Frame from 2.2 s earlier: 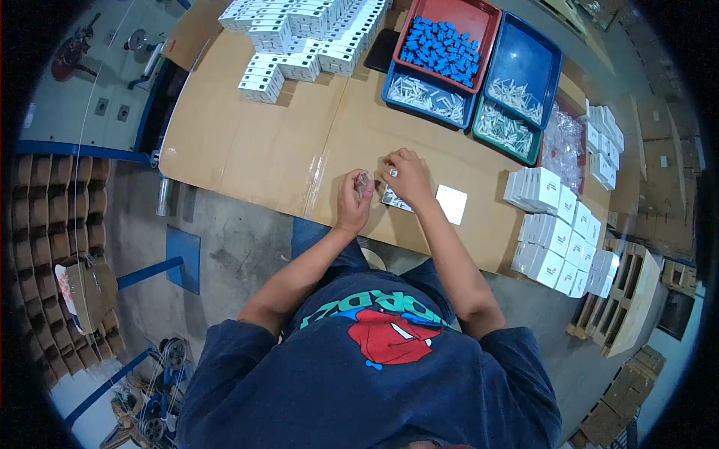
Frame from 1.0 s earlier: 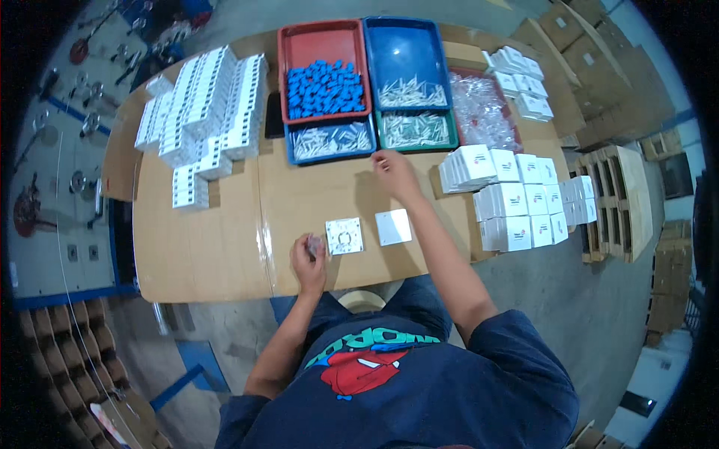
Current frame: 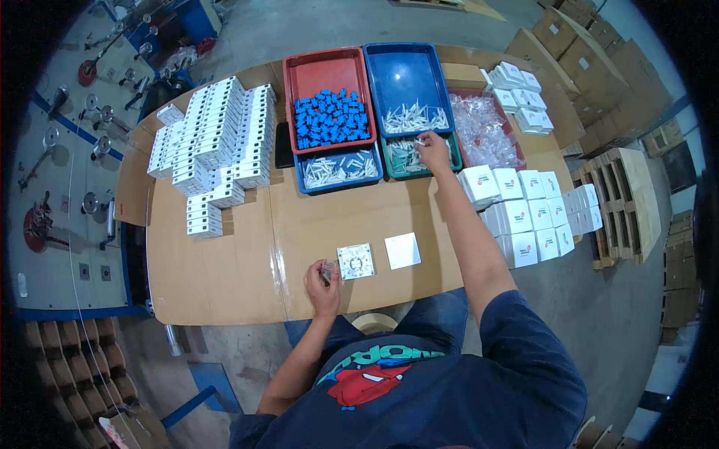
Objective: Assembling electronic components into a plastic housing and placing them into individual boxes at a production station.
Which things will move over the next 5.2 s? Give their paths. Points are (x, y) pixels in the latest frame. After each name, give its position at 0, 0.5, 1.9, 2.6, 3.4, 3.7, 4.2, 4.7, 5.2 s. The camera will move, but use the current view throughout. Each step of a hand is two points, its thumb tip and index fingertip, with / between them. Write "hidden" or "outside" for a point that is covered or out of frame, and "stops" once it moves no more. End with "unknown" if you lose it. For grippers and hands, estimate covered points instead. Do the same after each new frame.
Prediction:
small white plastic pin: (419, 143) (423, 140) (366, 241) hidden hidden hidden hidden hidden hidden
small white plastic pin: hidden hidden hidden hidden (435, 103) (421, 139) (343, 260) hidden hidden
right hand: (417, 146)/(420, 137) (416, 141)/(419, 141) (360, 240)/(361, 240) (427, 119)/(429, 112) (433, 101)/(436, 100) (414, 139)/(416, 139) (346, 256)/(346, 254) (364, 237)/(364, 235) (373, 164)/(371, 158)

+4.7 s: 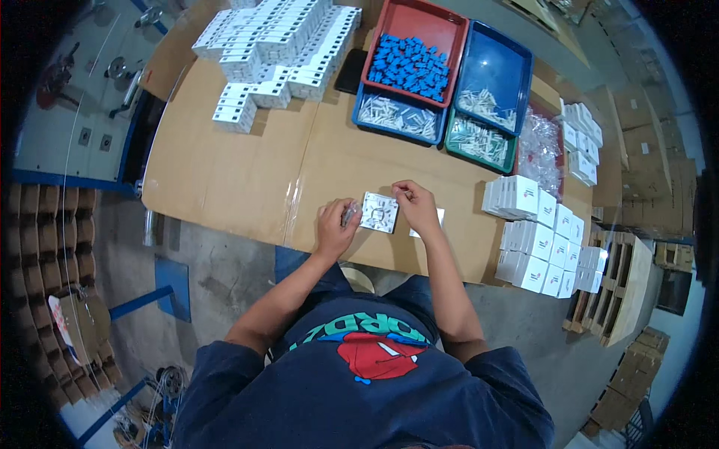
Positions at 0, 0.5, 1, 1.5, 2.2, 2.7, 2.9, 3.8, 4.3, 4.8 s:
small clear plastic bag: (349, 213) (352, 214) (353, 218) (353, 215) (366, 206) (395, 211) (399, 214) (422, 191) (408, 186) (418, 183)
small white plastic pin: hidden hidden hidden (400, 119) (399, 187) (408, 202) hidden hidden hidden hidden
left hand: (361, 213)/(353, 203) (362, 216)/(353, 205) (363, 220)/(354, 208) (365, 218)/(353, 205) (379, 212)/(363, 194) (409, 228)/(400, 200) (395, 218)/(397, 204) (411, 197)/(415, 177) (397, 201)/(396, 177) (404, 200)/(404, 180)
right hand: (394, 192)/(394, 190) (430, 127)/(431, 121) (407, 120)/(410, 111) (400, 121)/(400, 119) (410, 187)/(411, 185) (413, 208)/(417, 205) (412, 209)/(415, 207) (424, 218)/(430, 200) (418, 205)/(420, 198) (424, 204)/(424, 196)

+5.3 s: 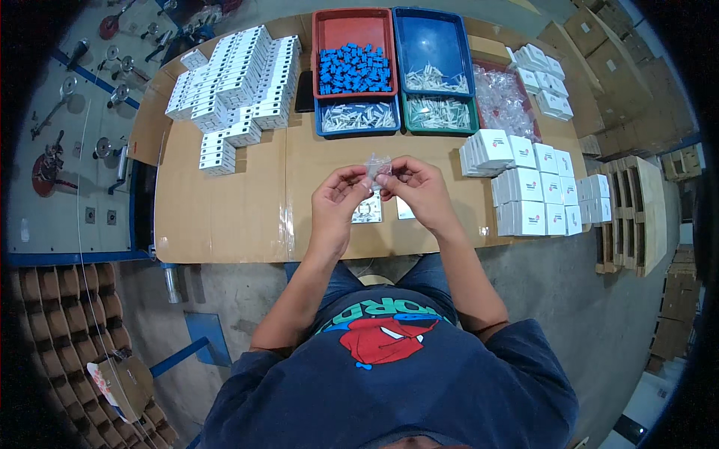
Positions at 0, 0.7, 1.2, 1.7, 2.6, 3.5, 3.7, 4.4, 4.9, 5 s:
small clear plastic bag: (377, 171) (367, 178) (366, 185) (372, 179) (373, 174) (373, 180) stops
right hand: (383, 179)/(381, 170) (375, 193)/(372, 181) (374, 200)/(370, 186) (378, 187)/(376, 181) (381, 184)/(378, 172) (382, 188)/(379, 173) (383, 187)/(380, 176) (382, 182)/(377, 174) (384, 178)/(382, 175) (383, 180)/(382, 177)

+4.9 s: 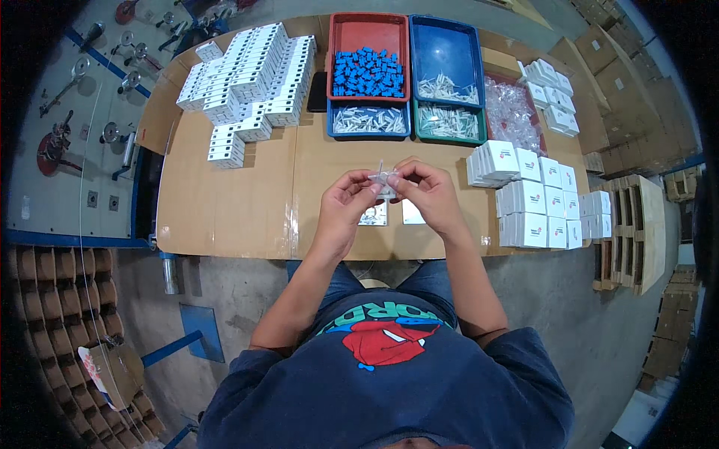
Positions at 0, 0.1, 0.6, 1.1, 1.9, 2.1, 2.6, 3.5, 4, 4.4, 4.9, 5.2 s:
small clear plastic bag: (384, 185) (384, 184) (386, 177) (385, 184) (392, 175) (394, 172) (392, 174) (386, 183) (383, 191) (381, 183) (378, 179) (384, 182)
left hand: (373, 186)/(374, 175) (374, 187)/(373, 174) (376, 189)/(371, 170) (375, 188)/(369, 172) (382, 181)/(375, 167) (382, 179)/(376, 168) (384, 185)/(375, 170) (374, 170)/(383, 167) (381, 178)/(382, 177) stops
right hand: (394, 181)/(392, 179) (392, 183)/(392, 180) (394, 186)/(392, 175) (389, 192)/(388, 181) (401, 175)/(396, 164) (400, 172)/(398, 164) (401, 170)/(398, 152) (397, 176)/(395, 166) (396, 188)/(396, 185) (398, 187)/(404, 179) (394, 184)/(390, 176) (400, 188)/(398, 184)

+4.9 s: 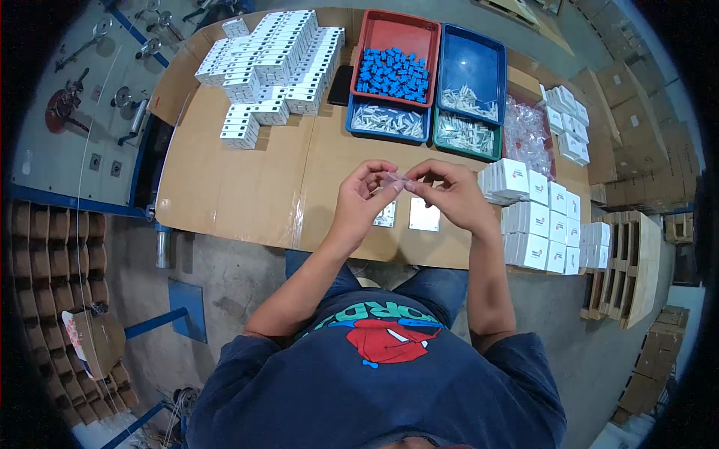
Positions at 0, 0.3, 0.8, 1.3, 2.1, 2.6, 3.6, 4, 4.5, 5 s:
small clear plastic bag: (394, 181) (400, 185) (402, 188) (403, 188) (401, 190) (399, 190) (402, 193) (400, 187) (405, 190) (405, 193)
left hand: (397, 185)/(394, 169) (400, 185)/(401, 179) (409, 199)/(409, 188) (398, 182)/(398, 174) (402, 189)/(400, 181) (401, 188)/(400, 181) (403, 191)/(403, 184) (395, 183)/(396, 179) stops
right hand: (410, 188)/(407, 179) (415, 192)/(413, 189) (419, 194)/(416, 193) (428, 180)/(426, 168) (414, 196)/(419, 191) (412, 196)/(414, 190) (414, 197)/(416, 191) (420, 189)/(419, 182) stops

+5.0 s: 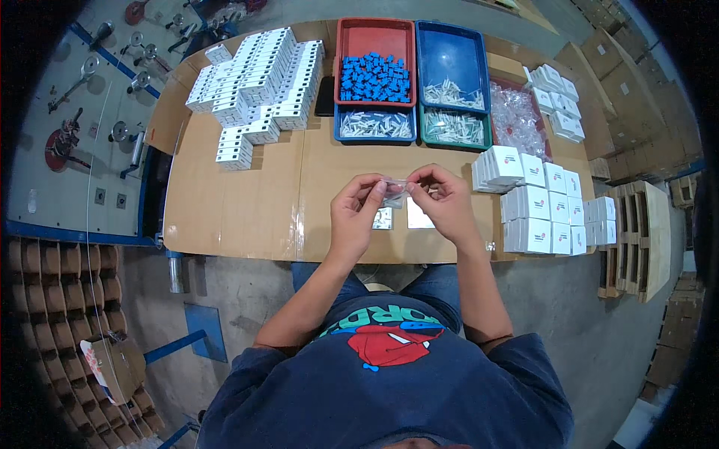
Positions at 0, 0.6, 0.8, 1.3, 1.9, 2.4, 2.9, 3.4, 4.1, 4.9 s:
small clear plastic bag: (394, 193) (395, 193) (394, 196) (394, 197) (393, 200) (395, 200) (388, 201) (377, 240) (373, 215) (368, 218)
white square plastic housing: (381, 217) (381, 217) (381, 217) (381, 217) (381, 217) (381, 217) (381, 217) (381, 217) (364, 205) (366, 213)
left hand: (381, 184)/(387, 179) (384, 187)/(388, 180) (384, 187)/(387, 180) (387, 190)/(387, 184) (389, 190)/(388, 183) (387, 189)/(391, 183) (376, 205)/(381, 196) (369, 240)/(374, 235) (368, 216)/(368, 208) (359, 223)/(360, 214)
right hand: (409, 187)/(408, 183) (404, 189)/(406, 186) (403, 190)/(405, 187) (403, 192)/(403, 188) (398, 192)/(398, 189) (400, 188)/(401, 189) (402, 198)/(394, 191) (385, 239)/(382, 237) (384, 219)/(385, 215) (377, 225)/(378, 220)

